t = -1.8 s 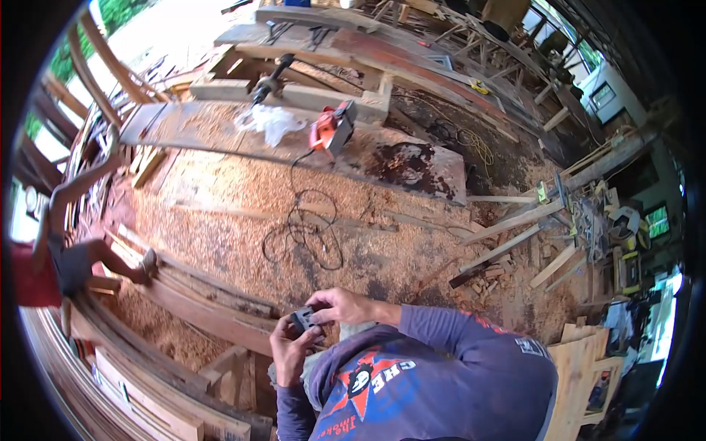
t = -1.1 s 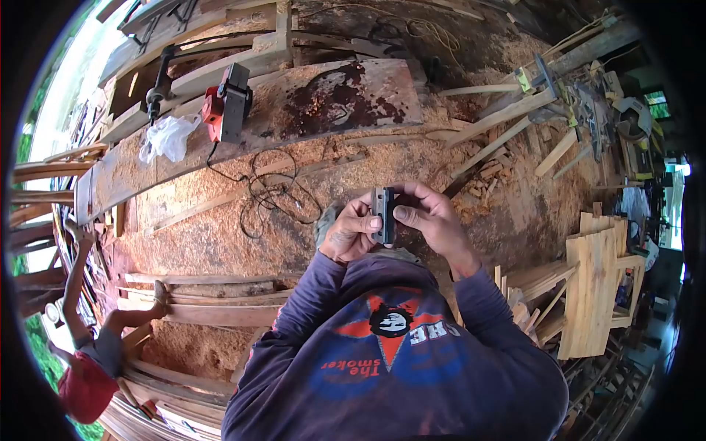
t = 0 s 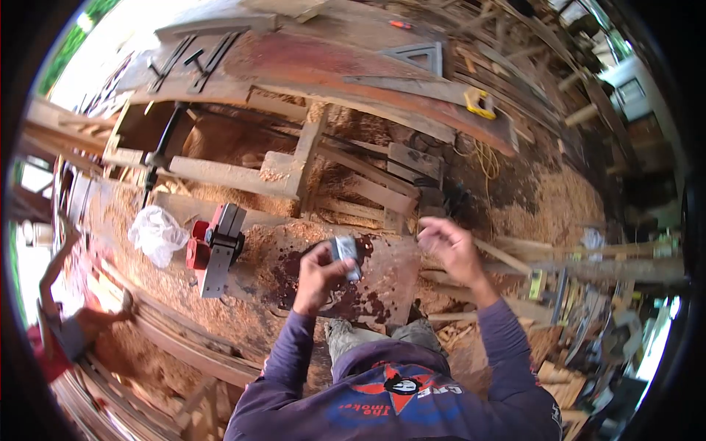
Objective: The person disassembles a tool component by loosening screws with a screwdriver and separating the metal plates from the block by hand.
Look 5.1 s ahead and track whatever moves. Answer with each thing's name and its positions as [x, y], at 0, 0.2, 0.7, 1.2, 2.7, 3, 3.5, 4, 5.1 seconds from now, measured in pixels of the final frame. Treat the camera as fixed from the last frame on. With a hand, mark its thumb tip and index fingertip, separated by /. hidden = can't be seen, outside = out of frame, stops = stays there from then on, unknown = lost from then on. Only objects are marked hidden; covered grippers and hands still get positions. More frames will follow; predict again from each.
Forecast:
black metal blade-holder block: [345, 256] [298, 174] [278, 131] [284, 129] [357, 358] outside outside outside outside
orange-handled screwdriver: [400, 24] [400, 24] [400, 24] hidden [399, 362] outside outside outside outside
left hand: [353, 262]/[349, 244] [303, 171]/[298, 169] [285, 124]/[277, 130] [290, 123]/[280, 129] [365, 370]/[352, 340] outside/[319, 440] outside outside outside
right hand: [422, 242]/[421, 221] [437, 133]/[434, 125] [399, 48]/[402, 33] [389, 37]/[389, 11] [364, 365]/[348, 344] outside/[314, 440] outside outside outside

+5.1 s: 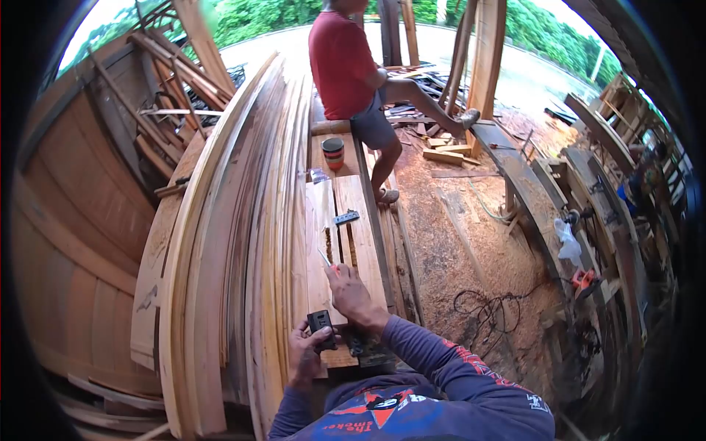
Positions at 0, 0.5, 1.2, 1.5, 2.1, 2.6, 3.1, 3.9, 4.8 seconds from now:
black metal blade-holder block: [321, 327] [322, 302] [300, 317] [302, 323] [296, 306] [296, 301] [298, 303] [305, 305] [348, 326]
left hand: [328, 330]/[323, 319] [326, 305]/[322, 294] [307, 316]/[303, 308] [308, 322]/[303, 314] [301, 306]/[297, 299] [301, 301]/[296, 294] [303, 302]/[299, 296] [310, 305]/[305, 298] [354, 329]/[351, 318]
right hand: [336, 286]/[329, 268] [336, 290]/[343, 267] [360, 270]/[359, 265] [381, 264]/[380, 261] [352, 205]/[352, 204] [348, 209]/[351, 208] [352, 207]/[357, 206] [369, 254]/[374, 253] [390, 288]/[389, 289]

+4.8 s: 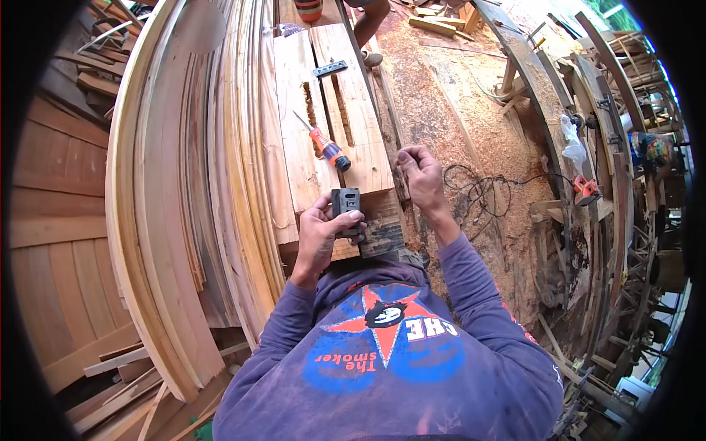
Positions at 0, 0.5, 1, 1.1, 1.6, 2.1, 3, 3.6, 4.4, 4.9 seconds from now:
black metal blade-holder block: [346, 208] [351, 212] [364, 215] [366, 214] [382, 217] [384, 215] stops
left hand: [356, 213]/[349, 196] [362, 216]/[355, 200] [375, 226]/[367, 207] [374, 225]/[363, 206] [393, 227]/[388, 209] [397, 225]/[392, 207] [395, 224]/[389, 204] [398, 222]/[392, 199] [402, 221]/[397, 200] [402, 224]/[397, 204]
right hand: [398, 154]/[396, 155] [392, 176]/[392, 169] [385, 220]/[374, 197] [388, 225]/[372, 198] [404, 225]/[395, 205] [408, 228]/[410, 219] [403, 225]/[405, 215] [401, 215]/[405, 205] [411, 224]/[408, 210] [408, 225]/[410, 212]

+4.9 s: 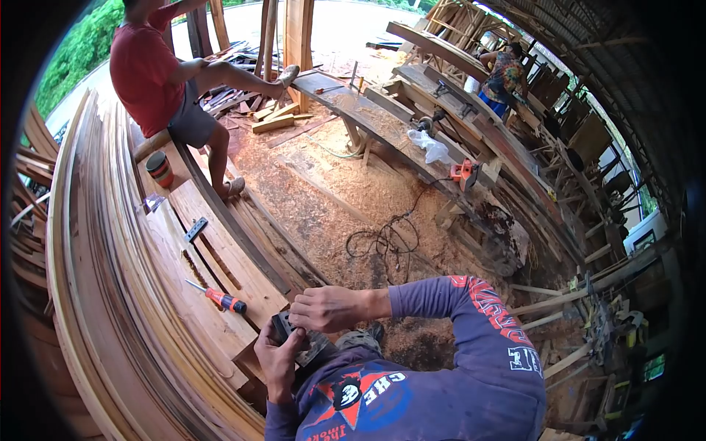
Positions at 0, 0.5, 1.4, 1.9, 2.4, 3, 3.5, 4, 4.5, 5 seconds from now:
left hand: [301, 330]/[290, 316] [300, 330]/[290, 317] [298, 324]/[286, 312] [295, 327]/[280, 311] [297, 326]/[277, 312] [298, 324]/[275, 310] [303, 327]/[279, 309] [304, 327]/[284, 310] stops
right hand: [307, 327]/[302, 318] [311, 327]/[308, 319] [308, 323]/[295, 316] [301, 321]/[287, 315] [306, 316]/[288, 315] [296, 316]/[295, 311] [304, 315]/[299, 311] [306, 316]/[303, 309] stops

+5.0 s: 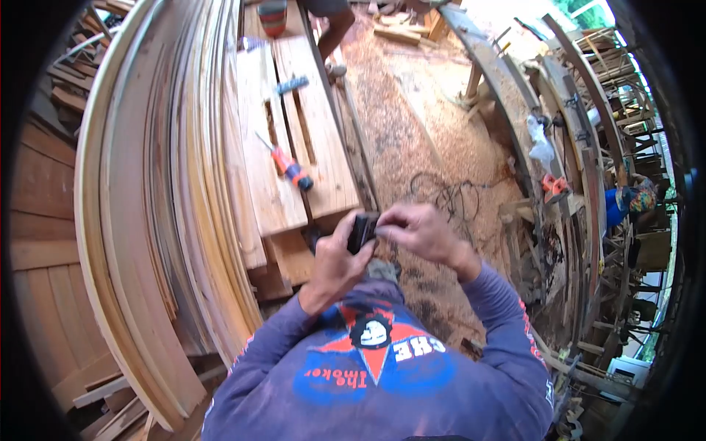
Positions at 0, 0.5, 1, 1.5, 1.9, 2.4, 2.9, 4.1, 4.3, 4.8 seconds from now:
black metal blade-holder block: [363, 232] [356, 218] [374, 228] [374, 229] [373, 226] [372, 228] [372, 229] [364, 225] stops
left hand: [374, 242]/[363, 212] [370, 229]/[359, 204] [390, 237]/[383, 220] [392, 240]/[385, 222] [390, 239]/[384, 219] [386, 239]/[380, 219] [387, 240]/[379, 217] [378, 234]/[372, 213] [384, 236]/[371, 210] [379, 239]/[366, 210]
right hand: [385, 232]/[383, 224] [374, 218]/[371, 214] [396, 238]/[397, 229] [396, 239]/[396, 230] [395, 237]/[396, 227] [393, 239]/[398, 231] [398, 240]/[403, 234] [394, 237]/[388, 227] [395, 239]/[388, 227] [393, 237]/[384, 220]

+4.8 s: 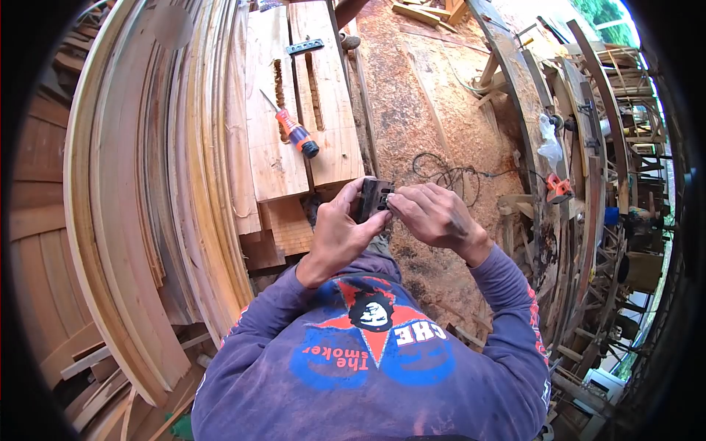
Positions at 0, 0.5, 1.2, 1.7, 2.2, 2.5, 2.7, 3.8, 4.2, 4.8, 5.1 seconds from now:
black metal blade-holder block: [374, 200] [370, 196] [376, 204] [367, 198] [366, 198] [361, 202] [342, 201] [370, 210] [390, 223] [383, 222] [384, 221]
left hand: [385, 215]/[374, 184] [385, 209]/[377, 181] [390, 215]/[380, 189] [383, 209]/[374, 183] [378, 210]/[371, 187] [380, 213]/[371, 191] [360, 212]/[349, 191] [378, 221]/[372, 199] [403, 236]/[398, 212] [397, 237]/[391, 216] [401, 235]/[394, 208]
right hand: [401, 215]/[393, 196] [401, 213]/[399, 198] [404, 215]/[405, 204] [391, 209]/[392, 198] [386, 127]/[406, 84] unknown

